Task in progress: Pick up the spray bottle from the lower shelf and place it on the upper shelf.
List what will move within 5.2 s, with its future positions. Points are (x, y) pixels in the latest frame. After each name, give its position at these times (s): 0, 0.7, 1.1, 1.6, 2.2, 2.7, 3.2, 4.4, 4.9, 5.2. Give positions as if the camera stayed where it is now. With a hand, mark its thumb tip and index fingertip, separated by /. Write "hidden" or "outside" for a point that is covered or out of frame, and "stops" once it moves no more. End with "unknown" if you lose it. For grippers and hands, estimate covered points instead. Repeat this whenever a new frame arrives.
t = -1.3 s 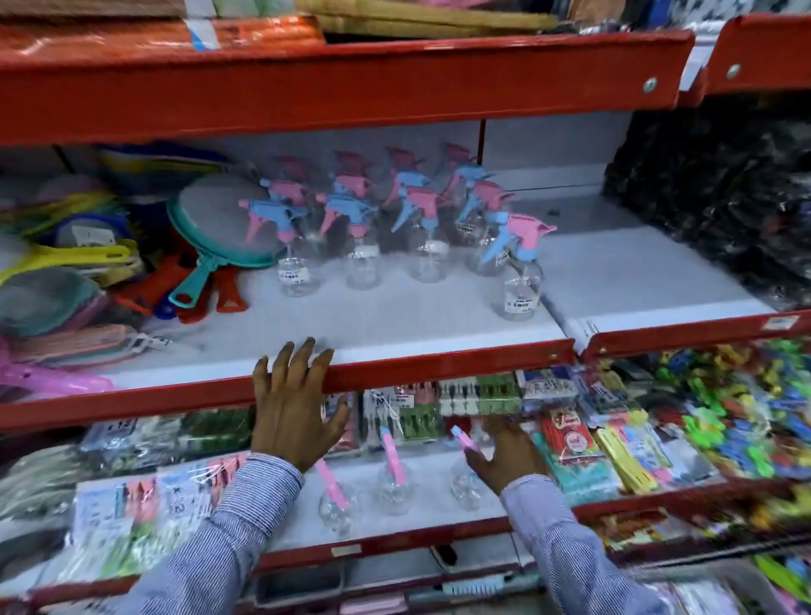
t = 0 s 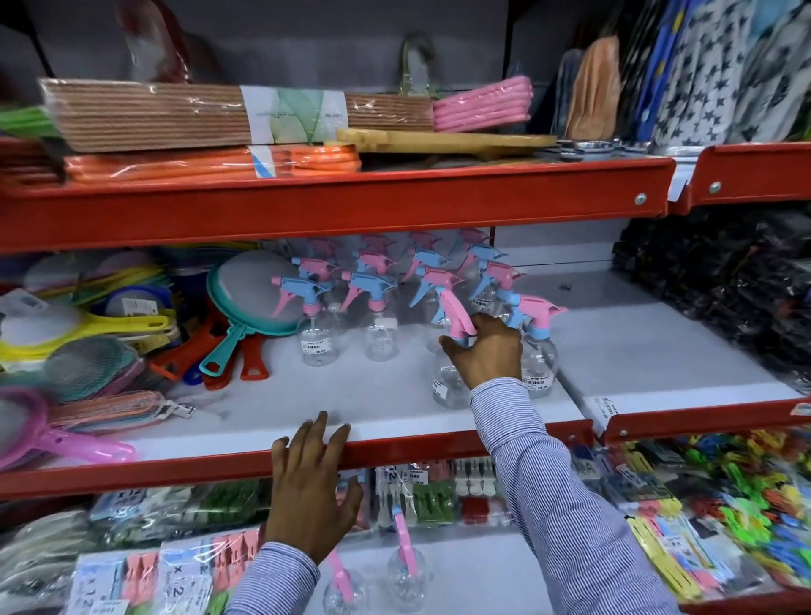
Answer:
clear spray bottle with pink head: (405, 566) (405, 566) (405, 566) (401, 557) (395, 476) (368, 361) stops
clear spray bottle with pink head: (342, 587) (342, 587) (342, 587) (342, 587) (342, 587) (342, 587) (342, 587) (342, 587) (324, 563) (283, 430)
left hand: (355, 493)/(346, 437) (356, 489)/(345, 435) (347, 487)/(335, 429) (322, 495)/(309, 434) (284, 482)/(275, 434) (282, 489)/(276, 439) (283, 492)/(277, 431) (250, 496)/(243, 437) stops
right hand: (442, 340)/(460, 332) (456, 342)/(499, 299) (467, 370)/(501, 343) (384, 563)/(412, 533) (390, 481)/(399, 459) (368, 349)/(382, 336) (364, 345)/(392, 310) (319, 582)/(349, 544) (311, 561)/(318, 535) (262, 430)/(285, 410)

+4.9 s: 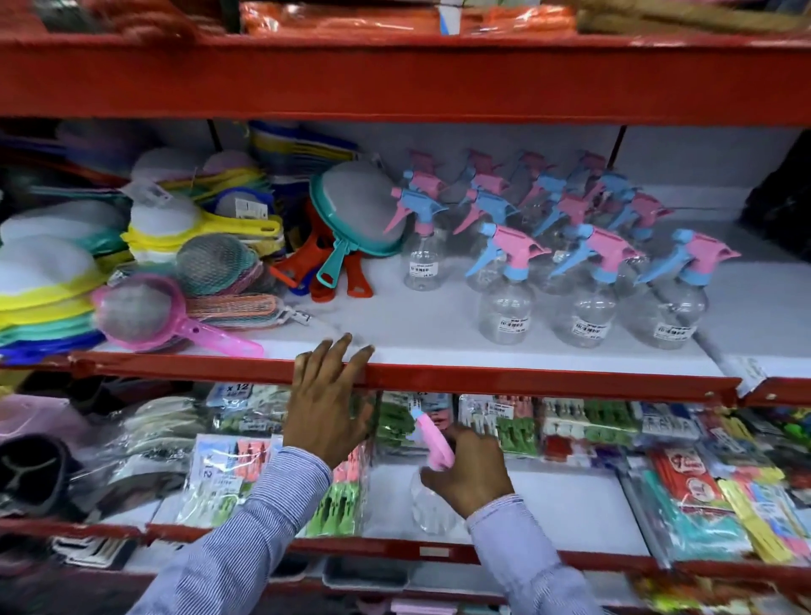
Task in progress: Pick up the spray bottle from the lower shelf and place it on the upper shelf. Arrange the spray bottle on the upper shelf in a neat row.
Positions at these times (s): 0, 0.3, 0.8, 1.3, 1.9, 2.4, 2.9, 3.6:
clear spray bottle with pink head: (433, 476) (436, 346) (423, 282) stops
left hand: (367, 402)/(366, 352) (368, 406)/(368, 355) (369, 409)/(371, 356) (370, 406)/(368, 354) (426, 334)/(400, 290) (415, 322)/(390, 290) (512, 329)/(487, 295) (554, 341)/(554, 320)
right hand: (429, 472)/(431, 450) (428, 343)/(451, 326) (408, 273)/(428, 265) (411, 277)/(450, 229) (440, 327)/(444, 306) (468, 336)/(467, 314) (532, 333)/(531, 308) (637, 343)/(640, 331)

